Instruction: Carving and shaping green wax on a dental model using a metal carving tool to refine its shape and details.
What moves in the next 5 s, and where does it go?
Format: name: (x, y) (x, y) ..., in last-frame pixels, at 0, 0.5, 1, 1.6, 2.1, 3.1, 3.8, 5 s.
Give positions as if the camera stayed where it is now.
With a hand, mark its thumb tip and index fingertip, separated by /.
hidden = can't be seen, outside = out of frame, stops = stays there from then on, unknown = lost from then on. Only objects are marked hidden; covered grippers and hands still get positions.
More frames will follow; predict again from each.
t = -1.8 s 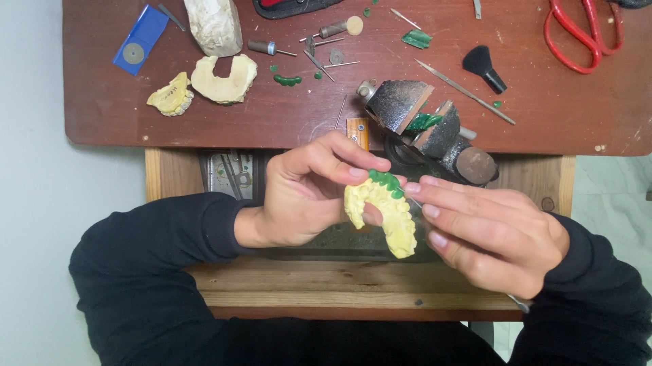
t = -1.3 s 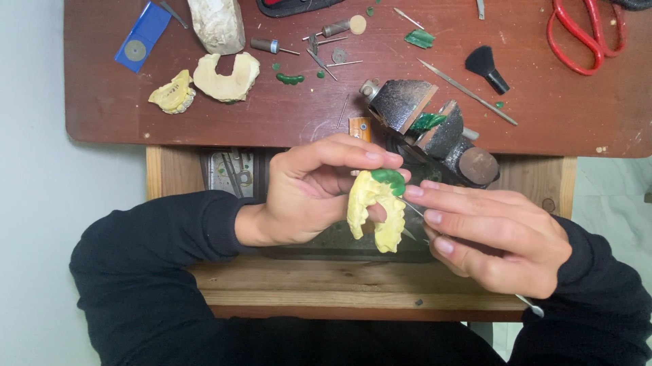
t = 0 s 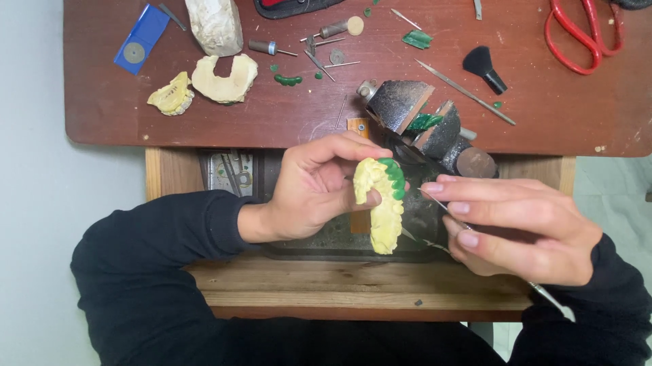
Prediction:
green wax teeth piece: (394, 176) (398, 180) (394, 178) (392, 193) (398, 190) (399, 180) (395, 182) (403, 190)
metal wax carving tool: (496, 253) (481, 253) (461, 252) (520, 218) (524, 228) (460, 257) (446, 252) (524, 225)
left hand: (379, 197)/(382, 158) (377, 195)/(385, 158) (377, 194)/(378, 158) (373, 187)/(379, 161) (377, 200)/(380, 165) (379, 198)/(383, 163) (377, 203)/(371, 171) (381, 200)/(390, 160)
right hand: (454, 230)/(464, 230) (431, 226)/(441, 229) (430, 234)/(422, 204) (451, 214)/(468, 198) (439, 217)/(465, 214) (438, 241)/(432, 230) (423, 237)/(423, 234) (487, 207)/(460, 175)

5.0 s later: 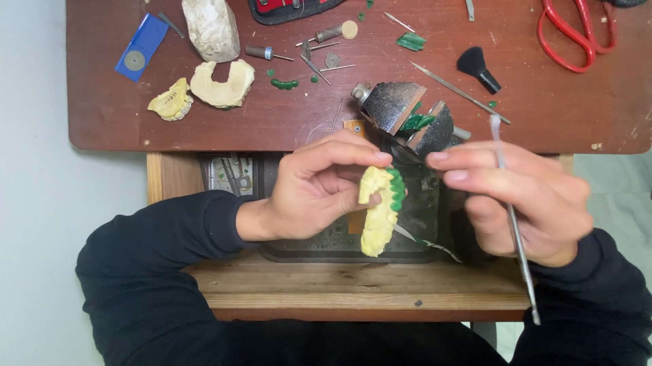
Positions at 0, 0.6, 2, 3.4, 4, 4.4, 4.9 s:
yellow dental arch model: (378, 211) (387, 223) (386, 232) (379, 226) (384, 237) (387, 222) (387, 229)
green wax teeth piece: (397, 189) (410, 195) (411, 204) (409, 201) (412, 212) (407, 213) (407, 208)
metal wax carving tool: (514, 222) (482, 220) (481, 229) (483, 231) (486, 238) (490, 232) (496, 231)
left hand: (376, 200)/(383, 160) (385, 204)/(401, 190) (391, 217)/(403, 205) (384, 206)/(399, 201) (384, 217)/(401, 214) (383, 216)/(393, 227) (375, 215)/(392, 215)
right hand: (478, 204)/(452, 174) (400, 201)/(472, 214) (397, 211)/(469, 220) (395, 208)/(472, 209) (406, 220)/(467, 205) (400, 219)/(473, 204) (403, 221)/(484, 212)

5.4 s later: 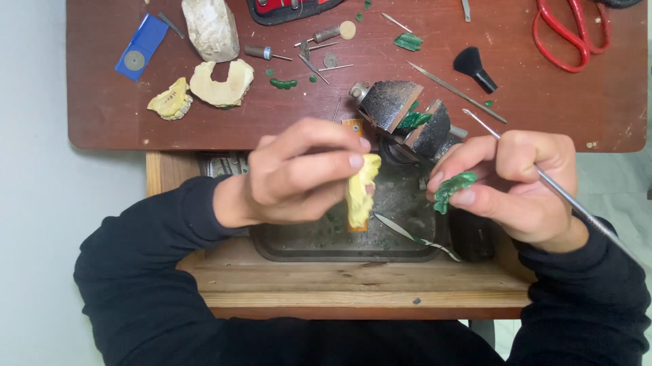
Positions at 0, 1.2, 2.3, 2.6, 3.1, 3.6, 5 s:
yellow dental arch model: (360, 191) (295, 100) stops
green wax teeth piece: (451, 188) (466, 179) (406, 211) (403, 215) (394, 210) (394, 214) (391, 217)
metal wax carving tool: (555, 187) (554, 167) (536, 227) (530, 233) (513, 268) (507, 271) (487, 270)
left hand: (359, 167)/(356, 160) (293, 87)/(294, 75) (407, 223)/(378, 205) (403, 229)/(377, 210) (385, 219)/(379, 194) (378, 214)/(382, 206) (383, 211)/(391, 204)
right hand: (457, 197)/(526, 184) (471, 189)/(518, 163) (434, 234)/(518, 223) (429, 235)/(512, 226) (456, 242)/(492, 236) (417, 244)/(450, 243) (410, 236)/(435, 246)

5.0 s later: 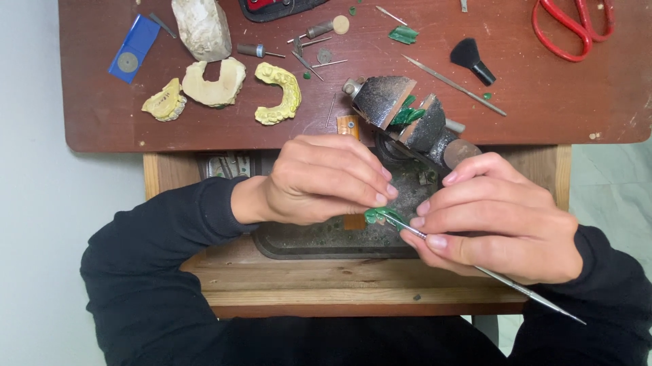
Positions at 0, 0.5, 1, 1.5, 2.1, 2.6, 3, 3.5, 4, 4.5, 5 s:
green wax teeth piece: (384, 216) (394, 208) (390, 208) (389, 206) (388, 203) (392, 208) (388, 203) (390, 207) (387, 206) (391, 199) (405, 179)
metal wax carving tool: (482, 268) (498, 281) (500, 269) (465, 273) (470, 272) (496, 272) (471, 270) (499, 269) (463, 268) (499, 259) (487, 258)
left hand: (376, 209)/(384, 202) (369, 201)/(389, 196) (375, 203)/(386, 196) (376, 200)/(382, 192) (376, 198)/(383, 191) (375, 204)/(384, 196) (374, 196)/(385, 190) (371, 201)/(384, 196) (374, 198)/(382, 191) (374, 195)/(384, 188) (377, 187)/(381, 172)
right hand: (405, 234)/(429, 245) (412, 232)/(441, 241) (405, 231)/(447, 237) (400, 230)/(427, 238) (398, 225)/(425, 235) (402, 229)/(438, 240) (397, 222)/(422, 231) (402, 226)/(440, 238) (400, 225)/(419, 236) (405, 223)/(438, 223) (405, 206)/(431, 211)

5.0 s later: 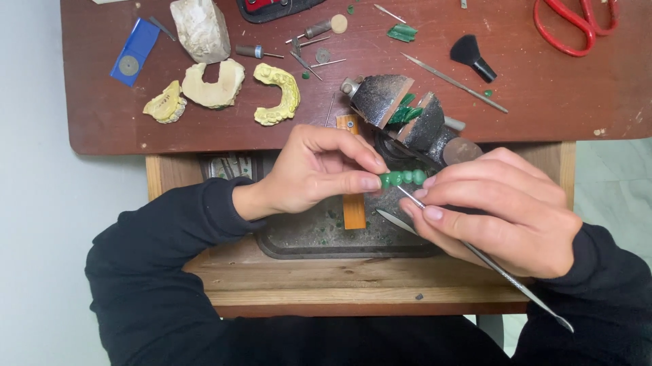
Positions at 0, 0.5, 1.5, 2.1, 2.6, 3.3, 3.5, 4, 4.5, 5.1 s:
green wax teeth piece: (402, 178) (400, 172) (405, 166) (403, 161) (392, 164) (390, 163) stops
metal wax carving tool: (484, 257) (497, 245) (505, 249) (507, 235) (484, 254) (457, 254) (457, 255) (449, 253) (436, 254) (439, 254)
left hand: (374, 187)/(378, 171) (377, 189)/(376, 175) (379, 180)/(383, 168) (379, 179)/(381, 167) (375, 186)/(371, 162) (376, 186)/(364, 169) (376, 186)/(363, 169) (375, 187)/(362, 170) (376, 191)/(364, 176) (375, 191)/(362, 177)
right hand: (402, 205)/(427, 210) (404, 203)/(444, 216) (409, 194)/(442, 209) (405, 186)/(447, 206) (407, 203)/(439, 220) (407, 209)/(425, 217) (407, 213)/(425, 221) (406, 214)/(426, 223) (397, 215)/(412, 222) (400, 219)/(417, 227)

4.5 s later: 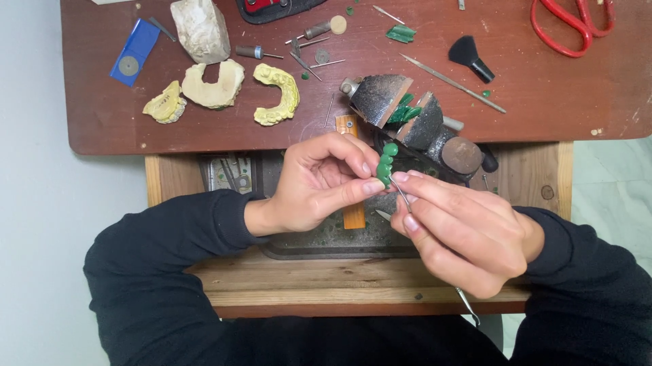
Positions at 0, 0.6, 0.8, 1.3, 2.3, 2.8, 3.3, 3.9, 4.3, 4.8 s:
green wax teeth piece: (386, 164) (387, 165) (385, 167) (385, 169) (377, 180) (377, 184) (379, 188) (379, 192) stops
left hand: (376, 190)/(364, 175) (375, 190)/(362, 176) (374, 190)/(360, 173) (374, 193)/(359, 178) (374, 200)/(365, 164) (376, 205)/(369, 169) (375, 205)/(373, 172) (377, 210)/(369, 176) (378, 207)/(370, 175) (383, 206)/(367, 182)
right hand: (397, 214)/(412, 221) (400, 218)/(417, 225) (402, 208)/(421, 221) (402, 213)/(419, 222) (398, 221)/(412, 226) (398, 221)/(415, 229) (401, 232)/(418, 233) (395, 226)/(410, 233) (397, 225)/(414, 232) (393, 221)/(410, 233)

